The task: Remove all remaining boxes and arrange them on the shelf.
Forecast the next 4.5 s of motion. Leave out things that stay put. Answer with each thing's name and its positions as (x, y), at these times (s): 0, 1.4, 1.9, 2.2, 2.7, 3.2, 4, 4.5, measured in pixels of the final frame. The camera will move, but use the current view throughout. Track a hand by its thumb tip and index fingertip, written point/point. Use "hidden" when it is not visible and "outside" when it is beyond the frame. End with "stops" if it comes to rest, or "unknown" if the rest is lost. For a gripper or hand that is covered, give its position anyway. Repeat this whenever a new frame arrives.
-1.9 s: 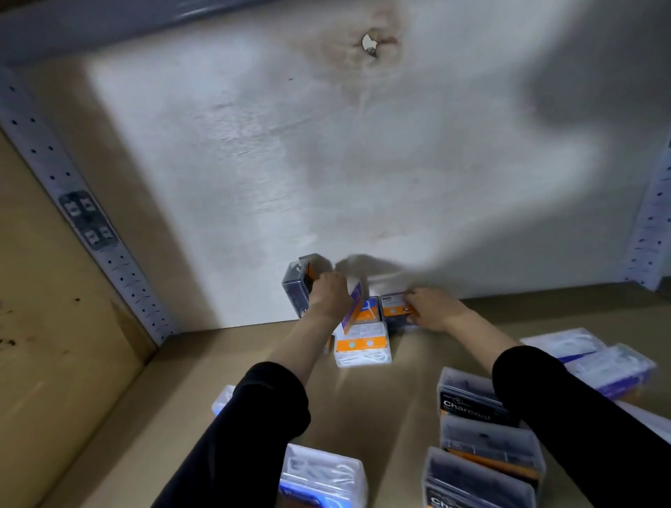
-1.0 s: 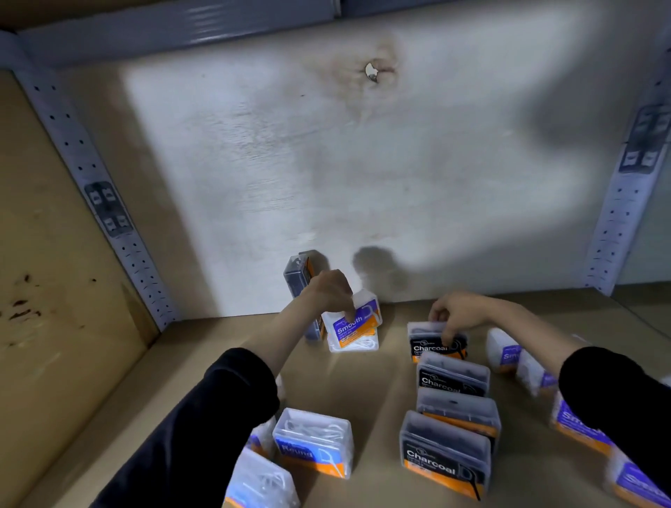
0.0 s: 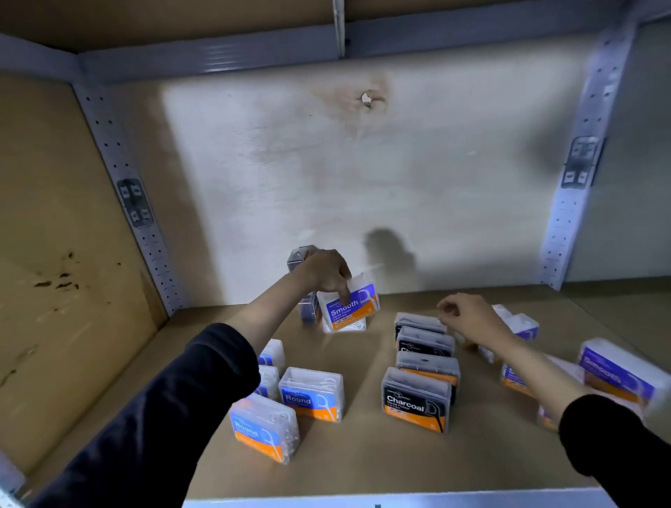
purple-and-white Smooth floss box: (349, 304) (575, 325) (570, 337) (563, 338) stops
blue Round floss box: (351, 326) (351, 326) (351, 326) (351, 326) (351, 326) (351, 326) (331, 314) (331, 315)
blue Round floss box: (342, 292) (342, 292) (342, 292) (342, 292) (342, 292) (342, 292) (338, 293) (360, 295)
left hand: (349, 298)/(347, 282) (582, 316)/(568, 301) (577, 338)/(565, 319) (567, 325)/(553, 305) (416, 291)/(417, 288) (345, 320)/(348, 304) (335, 308)/(337, 305) (336, 309)/(334, 297)

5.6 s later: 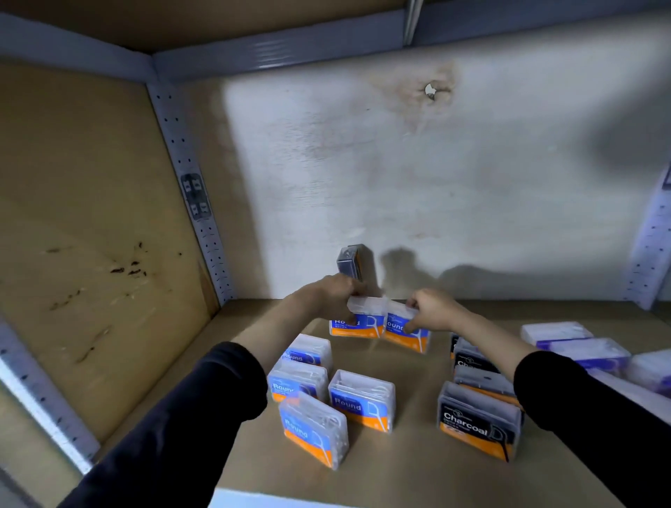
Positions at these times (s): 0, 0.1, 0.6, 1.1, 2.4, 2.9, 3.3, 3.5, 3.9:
black Charcoal floss box: (352, 263) (352, 263) (352, 263) (352, 263) (323, 268) (324, 287) (378, 309) (411, 328) (424, 339)
black Charcoal floss box: (356, 304) (356, 304) (356, 304) (356, 304) (357, 301) (370, 309) (448, 305) (479, 315) (486, 321)
blue Round floss box: (358, 318) (342, 320) (244, 349) (250, 376) stops
blue Round floss box: (407, 326) (395, 331) (357, 357) (363, 361) stops
left hand: (354, 316)/(364, 298) (341, 319)/(348, 299) (251, 351)/(241, 326) (264, 378)/(251, 359) (327, 256)/(314, 258) (332, 279)/(325, 274) (381, 303)/(379, 288) (414, 322)/(413, 303) (421, 338)/(418, 310)
right hand: (402, 330)/(407, 316) (391, 336)/(397, 320) (356, 368)/(367, 349) (357, 333)/(369, 343) (370, 289)/(356, 275) (379, 306)/(370, 292) (444, 304)/(444, 287) (470, 317)/(473, 298) (485, 322)/(482, 309)

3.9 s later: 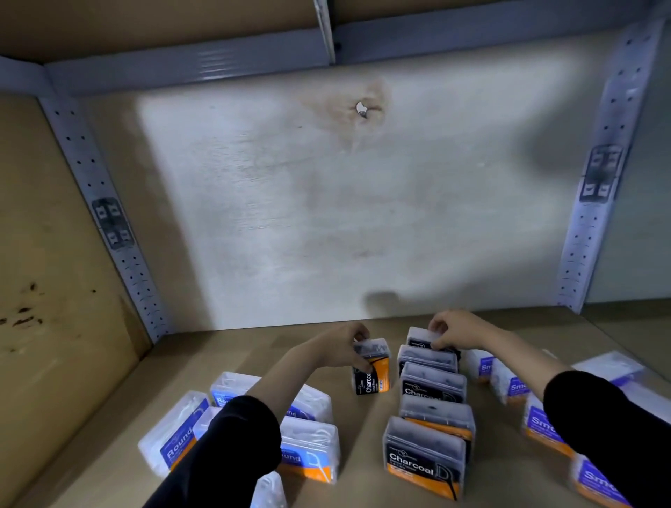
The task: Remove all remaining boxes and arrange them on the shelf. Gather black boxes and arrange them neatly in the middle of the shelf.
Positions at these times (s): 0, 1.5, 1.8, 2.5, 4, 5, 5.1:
black Charcoal floss box: (428, 358) (428, 358) (428, 358) (428, 358) (456, 385) (442, 379) (442, 379)
black Charcoal floss box: (433, 382) (433, 382) (433, 382) (433, 382) (393, 392) (383, 378) (383, 378)
black Charcoal floss box: (370, 367) (366, 361) (374, 357) (374, 360) (374, 351) stops
left hand: (367, 367)/(364, 334) (368, 358)/(367, 334) (376, 353)/(375, 331) (377, 355)/(378, 333) (388, 392)/(387, 368) (409, 409)/(411, 396) (420, 449)/(413, 424)
right hand: (430, 342)/(428, 328) (432, 349)/(416, 332) (434, 349)/(421, 332) (426, 344)/(415, 331) (451, 375)/(440, 352) (438, 406)/(421, 388) (439, 423)/(421, 399)

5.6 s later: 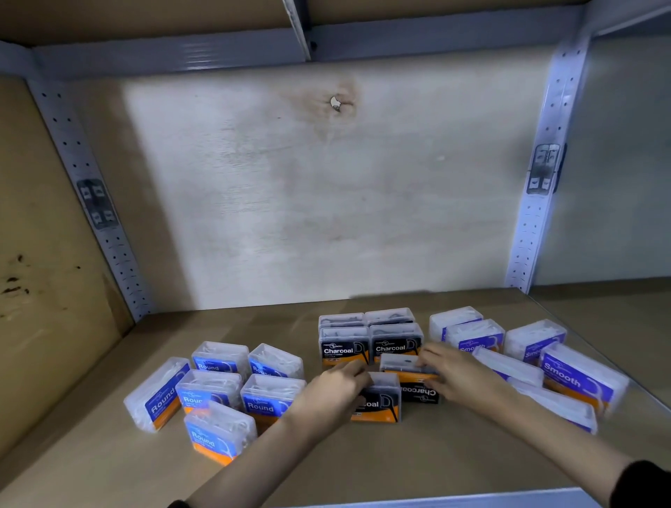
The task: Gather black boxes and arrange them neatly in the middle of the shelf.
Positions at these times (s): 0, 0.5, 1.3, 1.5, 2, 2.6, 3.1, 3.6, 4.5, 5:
black Charcoal floss box: (396, 339) (396, 339) (396, 339) (396, 339) (389, 323) (389, 325) (393, 326) stops
black Charcoal floss box: (344, 344) (344, 344) (344, 344) (344, 344) (347, 326) (346, 328) stops
black Charcoal floss box: (410, 379) (406, 361) (399, 357) stops
black Charcoal floss box: (372, 399) (352, 368) (348, 360) stops
left hand: (362, 388)/(365, 373) (335, 359)/(343, 350) (335, 349)/(339, 344) (341, 359)/(345, 340) (343, 366)/(344, 308) (349, 363)/(346, 314) (325, 314)/(326, 305) (318, 342)/(308, 325) (314, 334)/(317, 320) (314, 338)/(318, 323)
right hand: (417, 372)/(411, 358) (417, 354)/(409, 346) (407, 348)/(398, 337) (403, 352)/(397, 335) (392, 359)/(382, 306) (386, 360)/(378, 310) (421, 313)/(412, 308) (423, 324)/(414, 317) (415, 314)/(403, 316) (416, 316)/(405, 310)

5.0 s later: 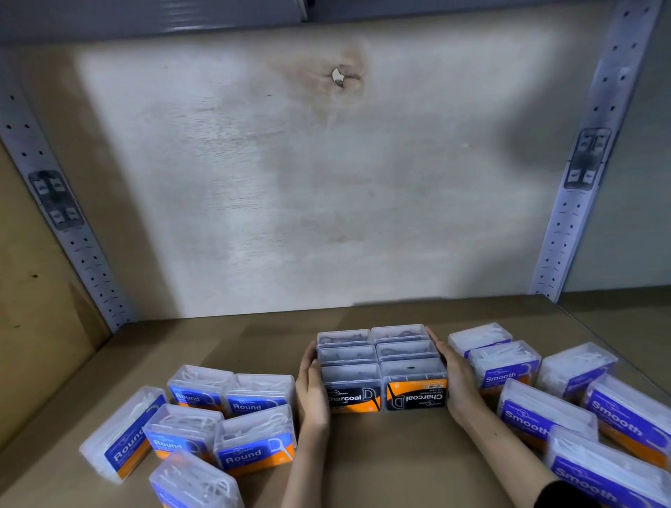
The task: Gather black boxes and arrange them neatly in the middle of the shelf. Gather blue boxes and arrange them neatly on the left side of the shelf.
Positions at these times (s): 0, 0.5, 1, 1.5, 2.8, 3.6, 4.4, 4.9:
blue Round floss box: (124, 434) (124, 434) (124, 434) (124, 434) (124, 434) (124, 434) (131, 417) (178, 394)
blue Round floss box: (259, 393) (259, 393) (259, 393) (259, 393) (251, 386) (229, 361) (234, 349) (234, 349)
blue Round floss box: (199, 386) (199, 386) (199, 386) (199, 386) (196, 380) (180, 368) (171, 360) (171, 360)
blue Round floss box: (182, 430) (182, 430) (182, 430) (182, 430) (182, 430) (182, 430) (213, 399) (248, 378)
left hand: (313, 361)/(317, 340) (307, 363)/(312, 344) (318, 344)/(316, 326) (368, 383)/(374, 367) (183, 372)/(202, 349) (174, 363)/(189, 340) (134, 403)/(156, 382) (178, 383)/(195, 365)
right hand: (433, 335)/(420, 328) (433, 336)/(417, 334) (442, 332)/(428, 326) (410, 379)/(402, 362) (257, 378)/(250, 353) (227, 358)/(222, 341) (211, 400)/(222, 387) (250, 372)/(246, 350)

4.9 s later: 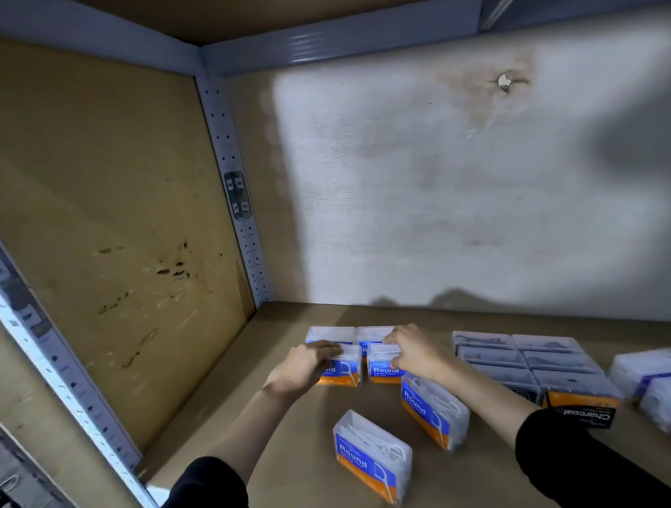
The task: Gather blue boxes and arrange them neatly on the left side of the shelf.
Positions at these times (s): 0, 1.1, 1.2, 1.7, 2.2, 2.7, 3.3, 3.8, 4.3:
blue Round floss box: (335, 366) (334, 355) (334, 355) (334, 355) (334, 355) (333, 349) (330, 346) stops
blue Round floss box: (390, 363) (388, 353) (388, 353) (388, 353) (388, 353) (388, 351) (384, 351) stops
blue Round floss box: (434, 411) (403, 399) (394, 392) (390, 380) (392, 382) (389, 381) (382, 383) (378, 382) (376, 382)
blue Round floss box: (372, 457) (338, 408) (327, 395) (332, 380) (332, 381) (330, 381) (325, 378) (322, 376) (318, 375)
left hand: (332, 357)/(342, 344) (332, 416)/(335, 392) (321, 408)/(327, 386) (328, 382)/(329, 355) (287, 343)/(296, 336) (314, 340)/(329, 339) (313, 335)/(328, 339) (310, 331)/(323, 336) (308, 330)/(318, 336)
right hand: (393, 358)/(385, 338) (409, 389)/(386, 367) (402, 383)/(378, 362) (389, 371)/(375, 356) (423, 332)/(419, 339) (409, 337)/(389, 343) (408, 338)/(391, 343) (405, 339)/(389, 347) (402, 339)/(385, 349)

